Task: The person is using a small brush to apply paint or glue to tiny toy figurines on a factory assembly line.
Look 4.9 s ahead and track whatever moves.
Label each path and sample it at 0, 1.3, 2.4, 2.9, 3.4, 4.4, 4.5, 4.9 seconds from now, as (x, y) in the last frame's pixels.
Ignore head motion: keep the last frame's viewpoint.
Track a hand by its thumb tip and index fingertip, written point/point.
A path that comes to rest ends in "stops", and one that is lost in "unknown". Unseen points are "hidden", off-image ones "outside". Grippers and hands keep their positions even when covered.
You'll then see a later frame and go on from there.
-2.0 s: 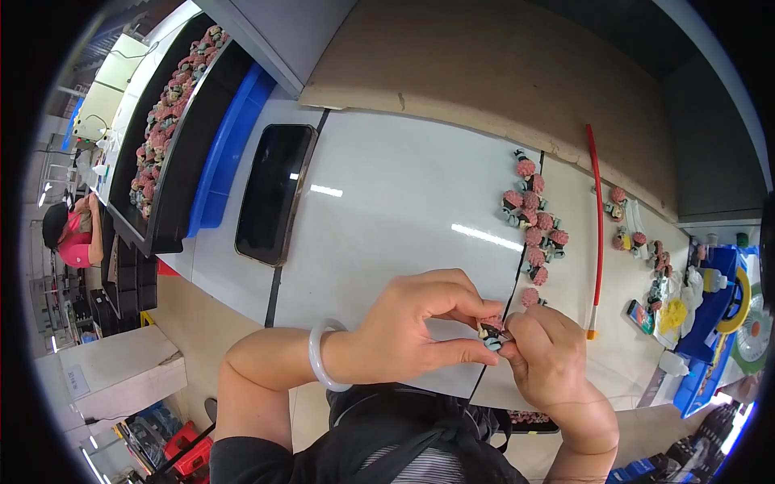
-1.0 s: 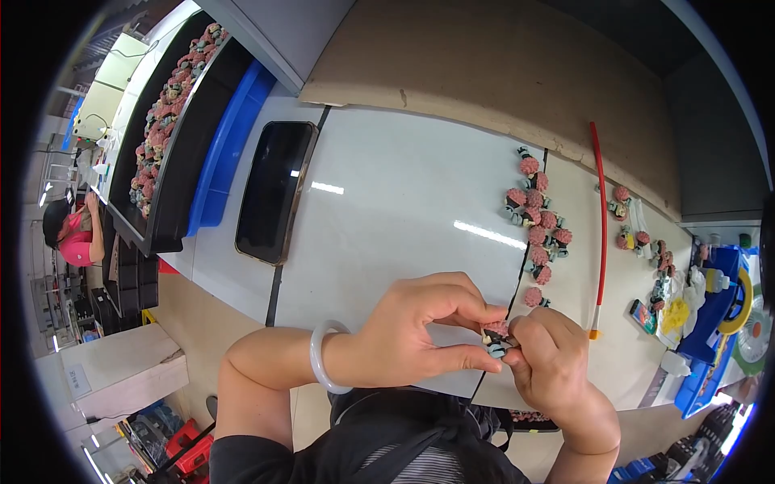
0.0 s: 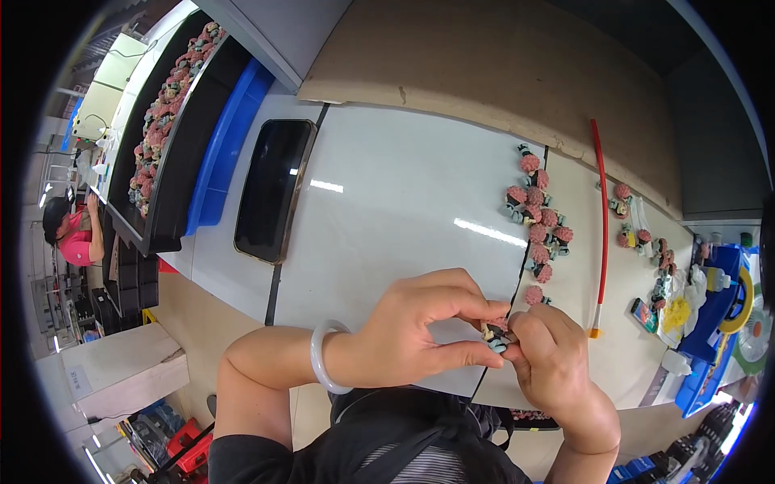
small pink-haired figurine: (495, 336) (494, 337) (494, 322) (490, 329) (500, 311) (495, 328) stops
long red paintbrush: (604, 230) (604, 230) (681, 345) (650, 300) (609, 234) stops
thin dark metal hand tool: (512, 339) (511, 341) hidden (620, 314) hidden (518, 337) stops
left hand: (489, 366)/(507, 311) (486, 366)/(508, 312) (490, 336)/(493, 307) (485, 338)/(490, 311) (490, 340)/(515, 292) (489, 348)/(512, 315) stops
right hand: (494, 350)/(512, 329) (489, 351)/(515, 335) (644, 324)/(644, 323) (601, 292)/(608, 290) (579, 299)/(579, 292) (502, 341)/(534, 344) (502, 341)/(533, 344) (497, 340)/(528, 339)

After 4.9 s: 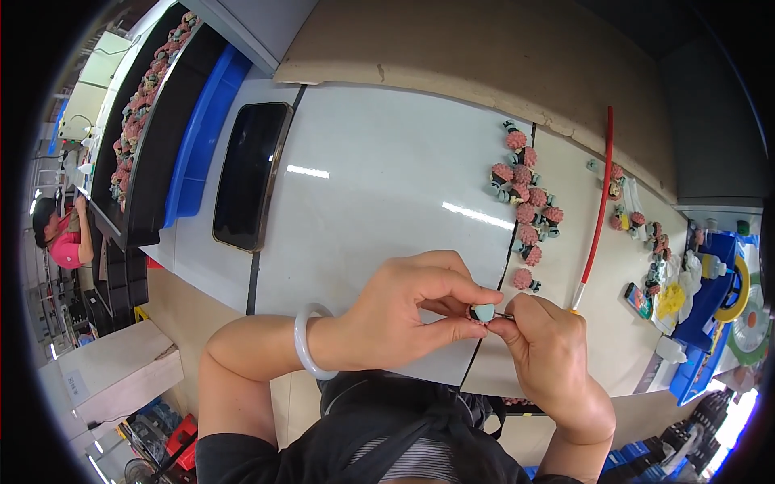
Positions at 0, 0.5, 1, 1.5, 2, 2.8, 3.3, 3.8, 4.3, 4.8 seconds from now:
small pink-haired figurine: (482, 315) (484, 314) (486, 318) (486, 317) (484, 311) (475, 304) (457, 266) (450, 256) (452, 260) (464, 289)
thin dark metal hand tool: (507, 317) (513, 318) (508, 329) (508, 326) (505, 316) (496, 303) (713, 408) (716, 343) (688, 370) (704, 401)
left hand: (474, 333)/(498, 298) (475, 335)/(501, 299) (471, 339)/(496, 302) (474, 338)/(497, 304) (471, 329)/(494, 297) (463, 321)/(484, 292) (454, 281)/(462, 240) (446, 267)/(450, 226) (445, 273)/(453, 231) (464, 308)/(478, 267)
right hand: (484, 326)/(517, 325) (481, 327)/(523, 326) (481, 337)/(524, 335) (479, 335)/(518, 332) (480, 324)/(514, 324) (478, 314)/(506, 314) (722, 381)/(721, 378) (709, 334)/(711, 332) (701, 345)/(704, 338) (700, 375)/(722, 357)

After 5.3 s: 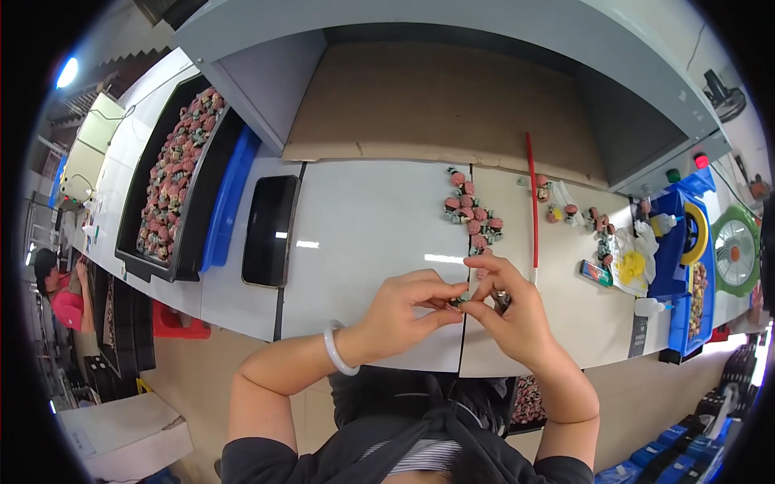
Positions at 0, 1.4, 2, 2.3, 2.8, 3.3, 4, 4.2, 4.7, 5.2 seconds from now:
small pink-haired figurine: (484, 272) (484, 272) (465, 289) (465, 297) (458, 294) (461, 309) stops
thin dark metal hand tool: (500, 300) (734, 308) (505, 295) (513, 304) (508, 297) (476, 309) stops
left hand: (453, 319)/(468, 290) (442, 286)/(447, 281) (451, 292)/(460, 270) (450, 289)/(462, 271) (456, 317)/(463, 273) (458, 329)/(461, 289) stops
right hand: (467, 308)/(472, 263) (731, 286)/(734, 291) (467, 302)/(478, 284) (468, 313)/(478, 294) (487, 308)/(498, 280) (460, 317)/(476, 302) stops

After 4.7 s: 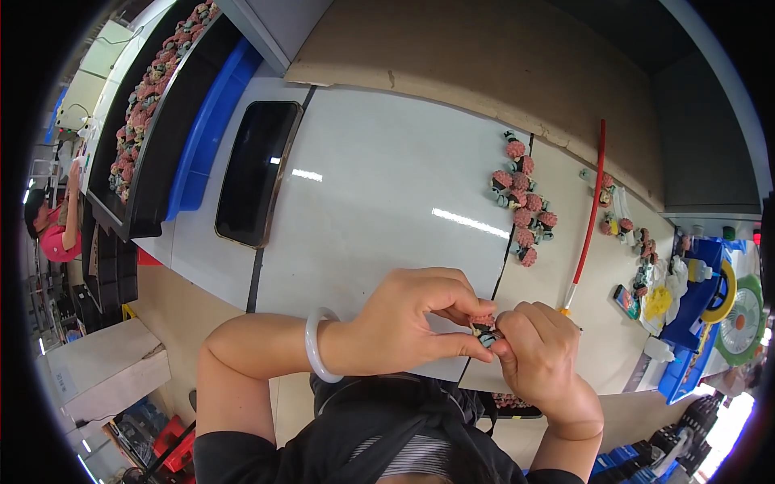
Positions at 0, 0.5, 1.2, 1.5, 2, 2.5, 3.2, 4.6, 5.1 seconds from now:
small pink-haired figurine: (484, 330) (484, 331) (489, 332) (488, 331) (486, 333) (489, 336) (483, 308) (490, 297) (492, 320)
long red paintbrush: (592, 220) (592, 220) (592, 220) (592, 220) (592, 220) (592, 220) (641, 301) (593, 217) (593, 217)
thin dark metal hand tool: (500, 335) (500, 333) (506, 338) (504, 338) (503, 338) (506, 341) (619, 323) (533, 312) (517, 327)
left hand: (478, 354)/(489, 312) (478, 355)/(490, 312) (477, 355)/(489, 313) (477, 355)/(487, 316) (477, 356)/(485, 317) (478, 358)/(489, 317) (482, 330)/(487, 290) (478, 309)/(514, 281) (481, 338)/(505, 307)
right hand: (482, 340)/(505, 327) (481, 341)/(504, 328) (482, 344)/(512, 329) (474, 345)/(506, 332) (475, 347)/(508, 336) (474, 349)/(507, 335) (585, 302)/(596, 299) (523, 312)/(531, 302) (490, 335)/(525, 330)

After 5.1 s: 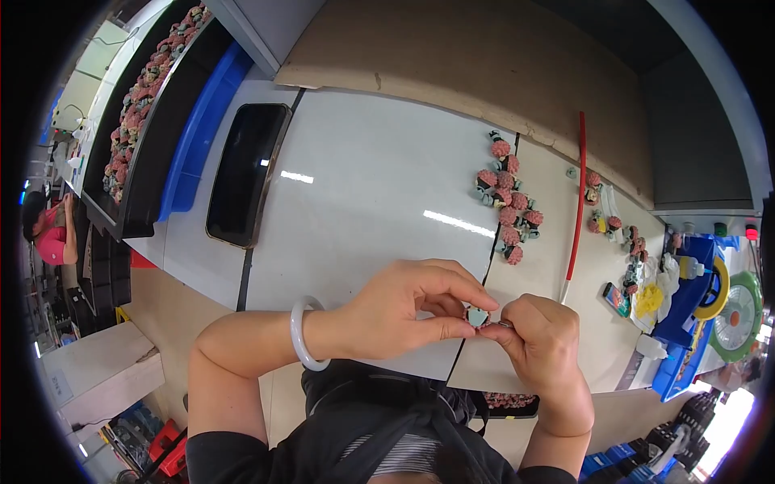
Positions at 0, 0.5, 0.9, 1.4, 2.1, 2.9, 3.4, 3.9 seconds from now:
thin dark metal hand tool: (504, 324) (498, 323) (494, 325) (494, 323) (492, 321) stops
left hand: (467, 335)/(490, 304) (463, 330)/(486, 304) (458, 329)/(487, 302) (454, 327)/(484, 303) stops

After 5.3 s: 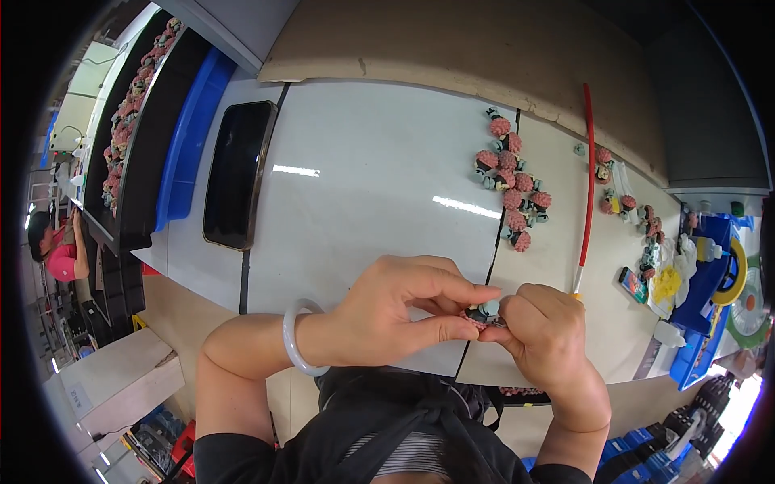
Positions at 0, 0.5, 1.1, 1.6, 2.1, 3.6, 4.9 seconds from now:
small pink-haired figurine: (483, 313) (483, 315) (482, 317) (484, 316) (484, 322) (483, 320) (472, 286)
thin dark metal hand tool: (501, 323) (502, 324) (497, 326) (501, 324) (502, 328) (498, 329) (589, 247)
left hand: (471, 336)/(495, 293) (469, 339)/(495, 299) (468, 340)/(493, 301) (468, 338)/(495, 299) (466, 343)/(493, 305) (467, 341)/(494, 303) (464, 304)/(482, 257)
right hand: (472, 335)/(512, 320) (470, 336)/(514, 324) (472, 337)/(513, 325) (473, 337)/(514, 326) (469, 350)/(515, 329) (471, 342)/(516, 328) (591, 249)/(603, 242)

